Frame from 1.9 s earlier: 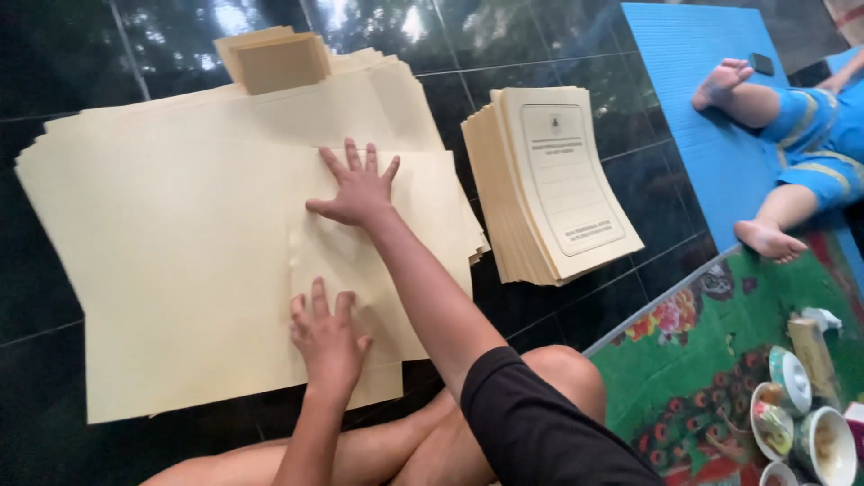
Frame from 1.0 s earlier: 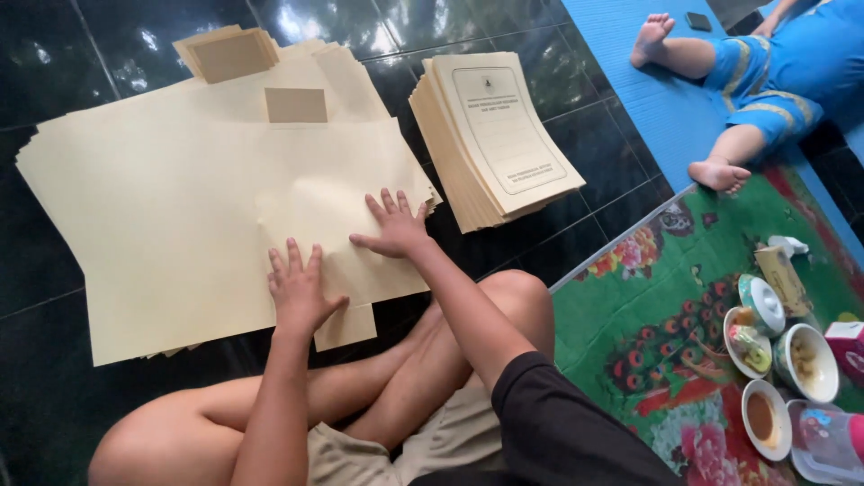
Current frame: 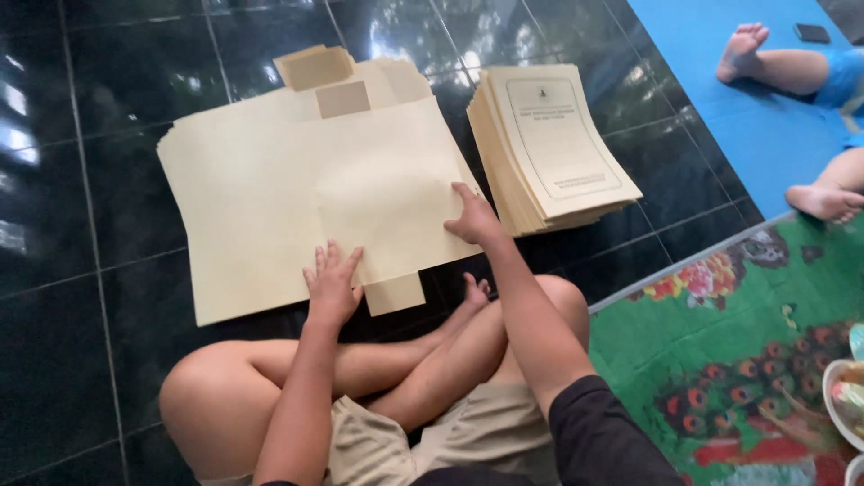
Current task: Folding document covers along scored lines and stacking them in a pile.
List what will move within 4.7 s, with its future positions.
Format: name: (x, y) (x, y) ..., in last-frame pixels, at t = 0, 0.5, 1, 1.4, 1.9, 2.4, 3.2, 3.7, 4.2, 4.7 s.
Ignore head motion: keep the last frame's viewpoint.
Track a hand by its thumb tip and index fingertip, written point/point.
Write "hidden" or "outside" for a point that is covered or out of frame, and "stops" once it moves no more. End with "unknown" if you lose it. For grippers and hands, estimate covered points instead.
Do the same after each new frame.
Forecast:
cream document cover with flaps: (321, 209) (311, 192) (296, 188) (288, 185) stops
cream document cover with flaps: (560, 140) (560, 140) (560, 140) (560, 140) (560, 140) (556, 136) (496, 142) (383, 158) (378, 179) (325, 185)
left hand: (358, 289)/(360, 250) (365, 251)/(360, 230) (354, 247)/(359, 224) (485, 198)/(484, 196) (560, 187)/(537, 208) (544, 192)/(533, 209) (475, 192)/(481, 187) (345, 234)/(350, 228) (378, 261)/(336, 234) (384, 266)/(359, 254)
right hand: (447, 225)/(454, 185) (438, 187)/(454, 163) (447, 175)/(465, 155) (539, 155)/(557, 155) (561, 164)/(571, 175) (558, 158)/(567, 167) (545, 164)/(576, 162) (459, 180)/(472, 163) (430, 190)/(437, 187) (349, 238)/(342, 233)

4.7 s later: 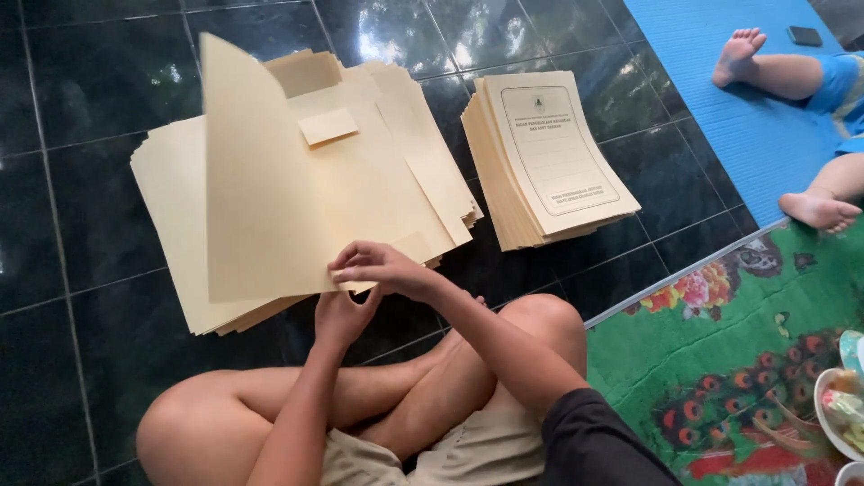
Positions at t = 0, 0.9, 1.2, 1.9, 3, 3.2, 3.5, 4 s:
cream document cover with flaps: (316, 203) (318, 208) (313, 205) (317, 206) (299, 219) (287, 215) (291, 206) (305, 216)
left hand: (380, 290)/(353, 276) (359, 262)/(361, 273) (361, 257)/(363, 265) (363, 260)/(367, 266) (369, 316)/(340, 350) (393, 319)/(375, 338) (420, 286)/(412, 238) (410, 302)/(439, 264)
right hand: (345, 273)/(337, 265) (375, 280)/(390, 249) (377, 281)/(375, 257) (380, 269)/(380, 249) (450, 237)/(460, 213) (437, 235)/(442, 212) (431, 248)/(423, 230) (444, 208)/(435, 215)

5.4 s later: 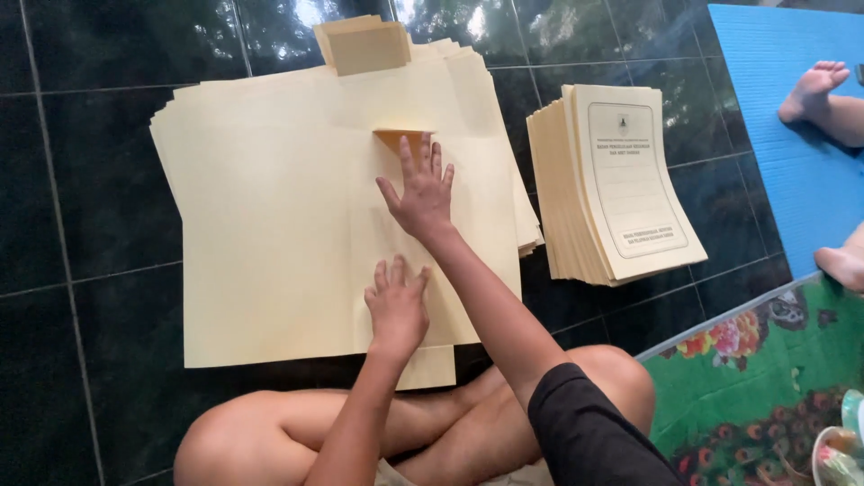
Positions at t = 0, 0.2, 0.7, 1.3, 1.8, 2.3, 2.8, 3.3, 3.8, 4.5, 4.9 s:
cream document cover with flaps: (351, 250) (351, 249) (351, 248) (347, 236) (343, 223) (329, 198) (311, 190) stops
cream document cover with flaps: (635, 181) (635, 181) (635, 181) (635, 181) (635, 181) (635, 181) (635, 181) (635, 181) (621, 200) (442, 200) (420, 225)
left hand: (419, 296)/(427, 275) (425, 299)/(427, 273) (423, 296)/(426, 272) (407, 307)/(417, 283) (382, 373)/(380, 284) (399, 320)/(392, 279) (446, 301)/(436, 269) (634, 267)/(612, 285) (617, 270)/(606, 283) (412, 319)/(408, 294) (390, 332)/(365, 302)
right hand: (382, 177)/(403, 140) (370, 175)/(389, 139) (376, 177)/(408, 137) (432, 275)/(456, 216) (504, 371)/(507, 273) (510, 306)/(524, 251) (550, 277)/(564, 242) (680, 249)/(676, 249) (670, 241)/(665, 244) (530, 266)/(558, 241) (490, 270)/(509, 250)

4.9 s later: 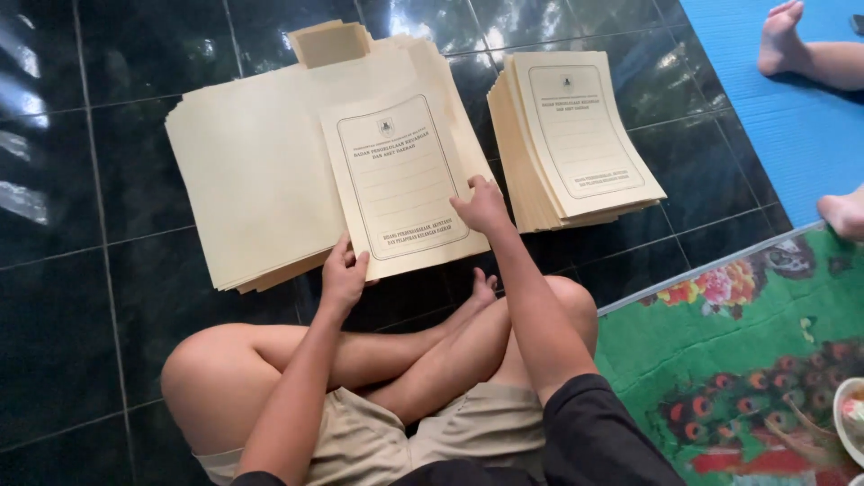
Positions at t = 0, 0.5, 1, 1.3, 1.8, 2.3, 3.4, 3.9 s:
cream document cover with flaps: (402, 182) (368, 164) (334, 183) (337, 184) (339, 190) (335, 184) (333, 178) (336, 167)
left hand: (365, 254)/(347, 235) (365, 260)/(341, 232) (321, 237)/(352, 249) (323, 232)/(358, 235) (379, 248)/(391, 255) (353, 240)/(378, 249) (448, 274)/(437, 236) (455, 259)/(435, 217)
right hand: (451, 199)/(471, 185) (433, 173)/(392, 190) (412, 222)/(412, 217) (415, 273)/(410, 231) (399, 266)/(397, 218) (454, 211)/(458, 193) (458, 194)/(466, 172) (447, 196)/(461, 172)

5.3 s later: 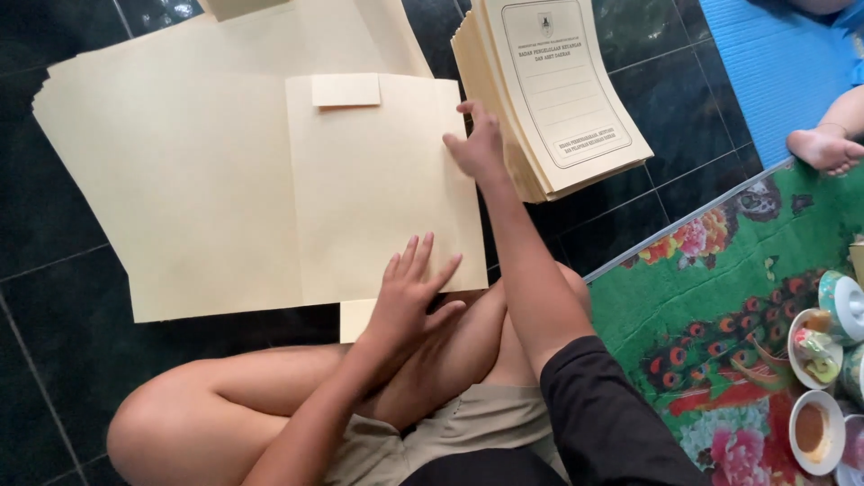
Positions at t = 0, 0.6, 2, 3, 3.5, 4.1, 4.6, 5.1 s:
cream document cover with flaps: (296, 196) (288, 193) (287, 193) (291, 199) (283, 198) (273, 141) (265, 133) (197, 155)
left hand: (464, 305)/(461, 257) (382, 276)/(359, 219) (386, 269)/(361, 216) (322, 295)/(328, 235) (348, 289)/(323, 243) (349, 231)/(322, 195) (339, 249)/(346, 219) (551, 162)/(535, 179)
right hand: (443, 141)/(458, 113) (346, 136)/(367, 113) (324, 113)/(349, 71) (398, 302)/(384, 202) (407, 266)/(386, 200) (385, 205)/(380, 175) (404, 189)/(402, 162) (613, 152)/(610, 148)

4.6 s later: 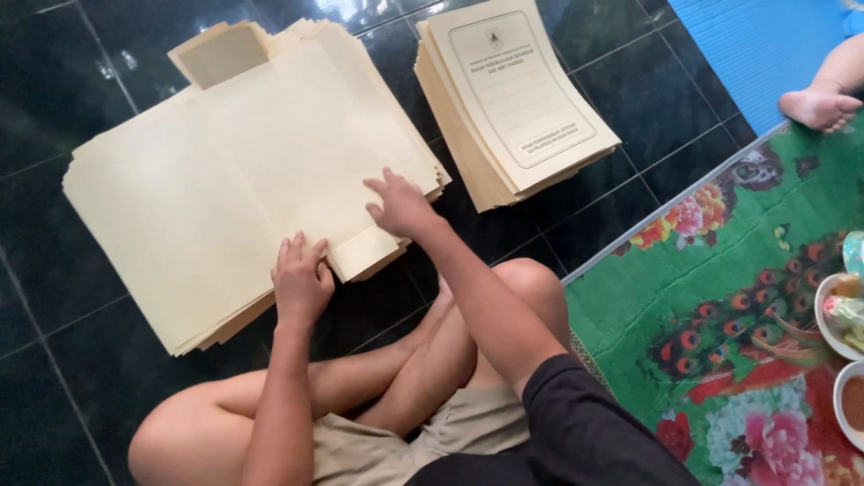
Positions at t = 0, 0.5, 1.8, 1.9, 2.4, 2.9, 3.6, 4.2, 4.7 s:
cream document cover with flaps: (243, 182) (189, 211) (189, 211) (189, 211) (189, 211) (189, 211) hidden hidden hidden
cream document cover with flaps: (520, 92) (520, 92) (294, 124) (287, 156) (313, 185) (270, 188) (245, 218) (240, 203) (239, 204)
left hand: (322, 270)/(325, 243) (499, 154)/(489, 173) (297, 237)/(289, 220) (286, 260)/(274, 242) (333, 283)/(250, 242) (338, 276)/(298, 257) (245, 278)/(279, 277) (277, 271)/(306, 275) (267, 274)/(295, 271)
right hand: (369, 206)/(366, 183) (554, 132)/(555, 129) (385, 157)/(414, 125) (370, 174)/(390, 147) (357, 191)/(367, 176) (281, 273)/(268, 251) (337, 279)/(318, 242) (330, 314)/(329, 282) (322, 273)/(314, 246)

